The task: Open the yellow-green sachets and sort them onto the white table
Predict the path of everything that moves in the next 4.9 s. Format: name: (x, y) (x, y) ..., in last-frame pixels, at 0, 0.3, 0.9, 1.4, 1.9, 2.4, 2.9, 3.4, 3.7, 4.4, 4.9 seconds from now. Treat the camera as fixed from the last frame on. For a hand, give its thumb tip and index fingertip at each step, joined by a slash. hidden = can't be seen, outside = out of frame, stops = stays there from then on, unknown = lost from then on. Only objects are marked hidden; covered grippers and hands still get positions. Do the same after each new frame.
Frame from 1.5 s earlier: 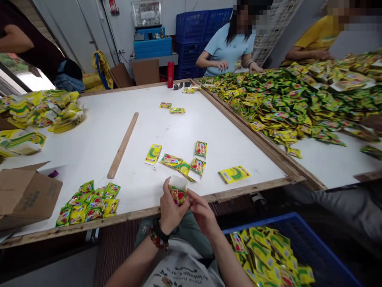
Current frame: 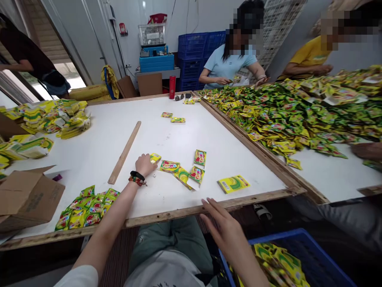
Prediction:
yellow-green sachet: (154, 159) (163, 198) (184, 211) (188, 208) (202, 222) hidden hidden hidden hidden hidden hidden
yellow-green sachet: (169, 167) (169, 167) (169, 167) (169, 167) (169, 167) (181, 175) (180, 203) (182, 210) (184, 207) hidden hidden
yellow-green sachet: (184, 177) (184, 177) (184, 177) (184, 177) (184, 177) (184, 177) (184, 177) (184, 177) (184, 177) (185, 179) (176, 191)
left hand: (157, 164)/(150, 160) (169, 201)/(166, 181) (189, 216)/(180, 200) (195, 216)/(186, 196) (191, 211)/(191, 193) (169, 178)/(185, 176) (186, 209)/(172, 190) (189, 218)/(181, 198) (188, 216)/(181, 199) (176, 182)/(185, 172) (181, 199)/(172, 176)
right hand: (205, 215)/(200, 200) (173, 204)/(166, 189) (182, 202)/(178, 193) (184, 202)/(181, 192) (208, 216)/(201, 204) (190, 198)/(191, 183) (188, 211)/(181, 201) (181, 207)/(178, 198) (180, 209)/(175, 194) (239, 226)/(235, 212) (178, 202)/(176, 187)

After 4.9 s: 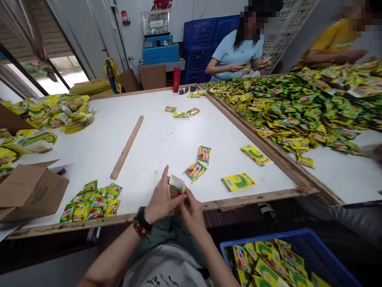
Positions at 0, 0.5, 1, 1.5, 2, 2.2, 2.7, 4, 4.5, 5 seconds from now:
yellow-green sachet: (177, 188) (185, 201) (185, 201) hidden hidden hidden hidden hidden hidden hidden
yellow-green sachet: (195, 171) (195, 171) (195, 171) (197, 170) (182, 201) (186, 201) (184, 202) hidden hidden hidden
yellow-green sachet: (255, 155) (255, 155) (255, 155) (255, 155) (255, 155) (255, 155) (255, 155) (252, 147) (193, 205) (187, 207)
left hand: (182, 195)/(174, 172) (192, 209)/(182, 190) (190, 206)/(184, 197) (195, 182)/(192, 170) (187, 202)/(177, 179) (191, 207)/(181, 190) (192, 212)/(187, 198) (191, 205)/(195, 199) (196, 212)/(185, 186) (195, 214)/(186, 193)
right hand: (179, 199)/(177, 183) (185, 199)/(181, 188) (180, 201)/(175, 189) (240, 221)/(237, 211) (183, 203)/(181, 188) (193, 206)/(184, 197) (183, 202)/(178, 193) (259, 155)/(252, 151) (197, 193)/(191, 190) (185, 205)/(180, 192)

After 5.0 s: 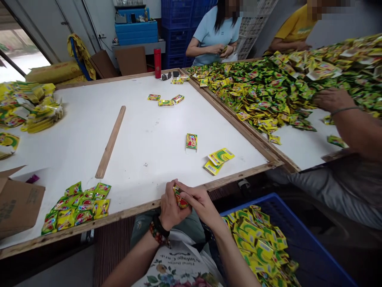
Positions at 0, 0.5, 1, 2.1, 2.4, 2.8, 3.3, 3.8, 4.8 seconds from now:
yellow-green sachet: (213, 167) (213, 167) (213, 167) (213, 167) (213, 167) (213, 167) (213, 167) (213, 167) (177, 192)
yellow-green sachet: (221, 156) (221, 156) (221, 156) (197, 180) (182, 191) (184, 192) (183, 196) hidden hidden
left hand: (188, 200)/(178, 183) (187, 198)/(178, 185) (184, 201)/(179, 189) (193, 196)/(181, 172) (187, 194)/(173, 177) (190, 198)/(181, 179) (187, 197)/(182, 185) (186, 192)/(186, 184) (184, 193)/(172, 181)
right hand: (178, 194)/(172, 182) (178, 187)/(172, 181) (179, 201)/(172, 186) (205, 172)/(198, 172) (188, 186)/(180, 185) (180, 193)/(175, 184) (178, 195)/(170, 185) (221, 183)/(229, 179) (184, 184)/(177, 171)

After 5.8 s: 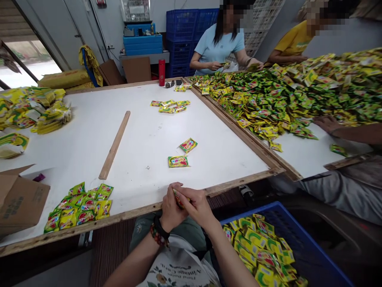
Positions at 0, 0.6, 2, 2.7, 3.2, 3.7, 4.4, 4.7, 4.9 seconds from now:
yellow-green sachet: (189, 145) (189, 145) (189, 145) (189, 145) (182, 145) (186, 186) (188, 193) (183, 191) (185, 192)
yellow-green sachet: (178, 161) (184, 162) (182, 192) (210, 214) hidden hidden hidden hidden hidden
left hand: (189, 202)/(180, 185) (185, 169)/(185, 158) (190, 196)/(182, 182) (194, 205)/(185, 184) (184, 192)/(185, 186) (193, 189)/(178, 171) (190, 198)/(182, 180) (189, 197)/(181, 183) (189, 198)/(182, 186)
right hand: (178, 193)/(169, 185) (231, 208)/(231, 196) (183, 185)/(180, 179) (210, 206)/(204, 197) (182, 147)/(180, 140) (193, 177)/(193, 185) (180, 190)/(176, 182) (180, 188)/(174, 180) (177, 196)/(172, 181)

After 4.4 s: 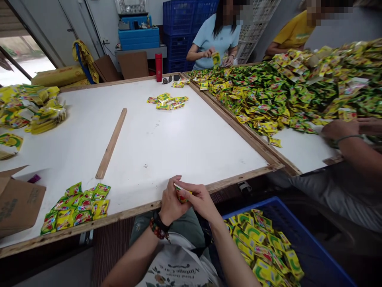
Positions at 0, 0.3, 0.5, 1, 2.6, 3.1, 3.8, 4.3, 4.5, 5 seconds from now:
wooden stick: (112, 143) (112, 143) (112, 143) (112, 143) (181, 119) (143, 134) (105, 150) stops
yellow-green sachet: hidden hidden hidden hidden (211, 125) (193, 162) (176, 178) (172, 188) (172, 189) (179, 195)
left hand: (187, 196)/(179, 178) (187, 195)/(178, 182) (187, 196)/(180, 184) (182, 191)/(184, 189) (162, 122)/(167, 119) (128, 155)/(128, 148) (174, 190)/(163, 163) (182, 189)/(170, 175) (184, 191)/(167, 174) (188, 199)/(175, 187)
right hand: (177, 189)/(173, 180) (177, 187)/(172, 178) (174, 194)/(169, 179) (220, 199)/(216, 191) (201, 174)/(204, 162) (191, 166)/(197, 156) (176, 172)/(169, 172) (184, 183)/(175, 183) (180, 189)/(173, 186) (178, 192)/(173, 184)

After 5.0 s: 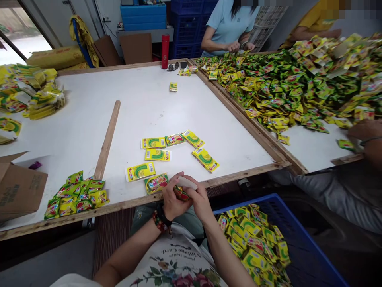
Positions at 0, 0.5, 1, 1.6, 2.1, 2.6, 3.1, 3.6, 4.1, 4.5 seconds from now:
yellow-green sachet: (140, 171) (140, 171) (140, 171) (140, 171) (143, 170) (165, 182) (186, 192) (184, 191) (197, 200) hidden
left hand: (192, 193)/(180, 181) (192, 195)/(180, 182) (190, 191)/(185, 174) (186, 190)/(185, 181) (136, 178)/(138, 166) (179, 186)/(159, 164) (191, 199)/(181, 183) (190, 197)/(183, 182) (188, 198)/(181, 178) (163, 187)/(158, 178)
right hand: (182, 186)/(177, 178) (179, 189)/(176, 177) (176, 193)/(172, 179) (177, 192)/(171, 174) (217, 198)/(215, 187) (177, 192)/(172, 178) (183, 190)/(177, 179) (183, 186)/(178, 178) (204, 201)/(197, 186) (183, 188)/(181, 185)

